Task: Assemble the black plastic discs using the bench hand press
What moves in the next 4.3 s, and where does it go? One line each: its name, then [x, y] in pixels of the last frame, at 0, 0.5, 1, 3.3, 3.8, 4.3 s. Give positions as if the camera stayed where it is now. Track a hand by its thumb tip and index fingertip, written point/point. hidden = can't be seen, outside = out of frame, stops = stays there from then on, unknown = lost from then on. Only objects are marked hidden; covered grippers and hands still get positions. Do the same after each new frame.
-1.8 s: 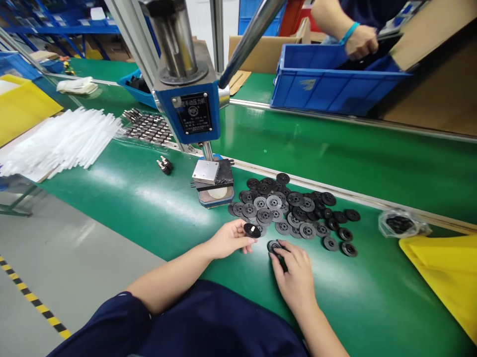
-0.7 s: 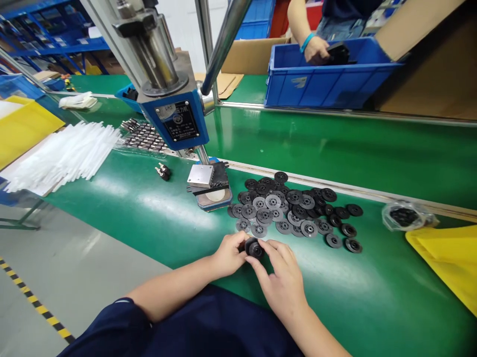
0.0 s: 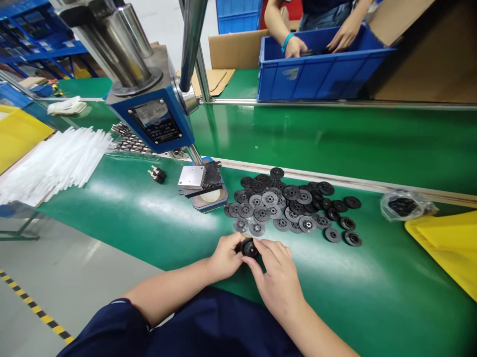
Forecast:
metal shaft with flat black disc: [247, 246] [250, 241] [253, 246] [179, 163] [181, 165] [180, 168]
thick black plastic disc: [250, 248] [256, 241] [262, 248] [180, 158] [181, 159] [181, 162]
press lever with red knob: [192, 38] [192, 38] [192, 38] hidden hidden [241, 170]
left hand: [250, 252]/[249, 249] [255, 251]/[251, 242] [256, 257]/[254, 245] [195, 166]/[190, 158] stops
right hand: [248, 255]/[253, 240] [255, 248]/[257, 237] [266, 257]/[263, 240] unknown

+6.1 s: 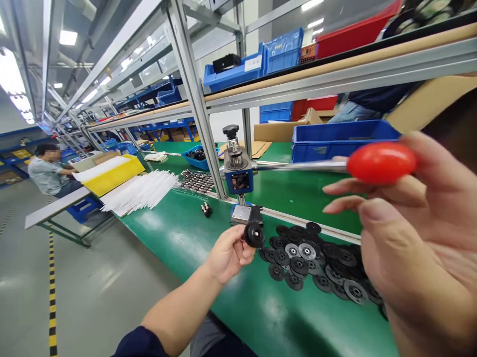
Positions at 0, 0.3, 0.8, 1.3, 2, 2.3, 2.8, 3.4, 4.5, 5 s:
metal shaft with flat black disc: [250, 234] [256, 250] [280, 270] [279, 275] [284, 279] [290, 276] [307, 295] [295, 292] hidden hidden
thick black plastic disc: [255, 234] [262, 248] [285, 270] [286, 276] [293, 281] [300, 277] [318, 297] [302, 292] hidden hidden
press lever with red knob: [313, 166] [301, 126] stops
left hand: [246, 227]/[249, 234] [253, 243]/[260, 249] [277, 261]/[283, 276] [271, 257]/[278, 278] [278, 260]/[283, 283] [282, 262]/[284, 279] [304, 289]/[295, 292] [290, 277]/[300, 291] [163, 314]/[177, 321] unknown
right hand: [360, 195]/[406, 125] [302, 248]/[310, 209] [284, 282]/[285, 255] [295, 286]/[294, 262] [311, 290]/[301, 284] [313, 294]/[307, 269] [319, 311]/[312, 281] [305, 308]/[311, 297] unknown

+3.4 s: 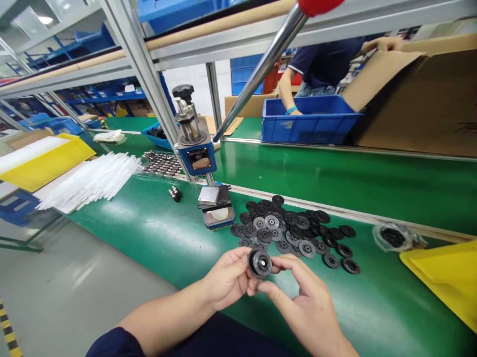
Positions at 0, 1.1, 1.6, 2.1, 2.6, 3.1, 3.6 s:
metal shaft with flat black disc: [256, 264] hidden hidden [235, 268] [240, 266] [245, 271] [245, 270]
thick black plastic disc: [262, 263] hidden hidden [242, 266] [245, 266] [252, 271] [253, 271]
left hand: [251, 252]/[261, 261] [108, 323]/[131, 323] unknown

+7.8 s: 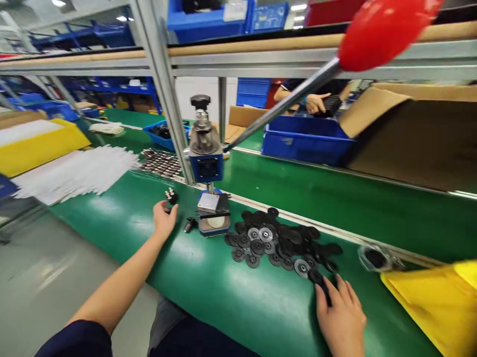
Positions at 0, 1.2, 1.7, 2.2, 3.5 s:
metal shaft with white tip: [167, 206] [164, 224] [226, 281] [247, 299] [231, 270]
flat black plastic disc: [317, 278] hidden [268, 277] [255, 287] [235, 269]
left hand: [177, 206]/[168, 201] [172, 219]/[168, 216] [227, 287]/[233, 277] [251, 305]/[252, 305] [239, 282]/[235, 273]

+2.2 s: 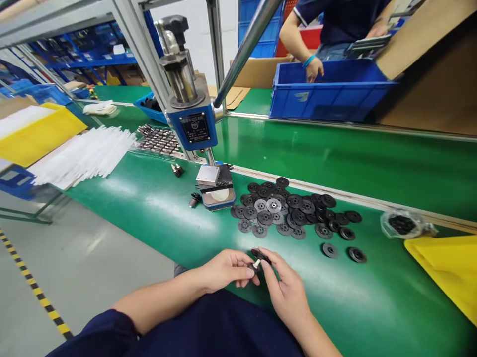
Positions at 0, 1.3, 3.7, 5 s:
metal shaft with white tip: [253, 268] [237, 241] [236, 248] [238, 256]
flat black plastic disc: [262, 257] [240, 241] [243, 246] [239, 256]
thick black plastic disc: [330, 251] [325, 253] [261, 251] [242, 256]
left hand: [256, 273]/[258, 272] [244, 253]/[241, 244] [249, 256]/[246, 252] [247, 261]/[247, 255]
right hand: [264, 265]/[258, 249] [317, 259]/[320, 245] [257, 260]/[263, 243] [239, 264]/[243, 249]

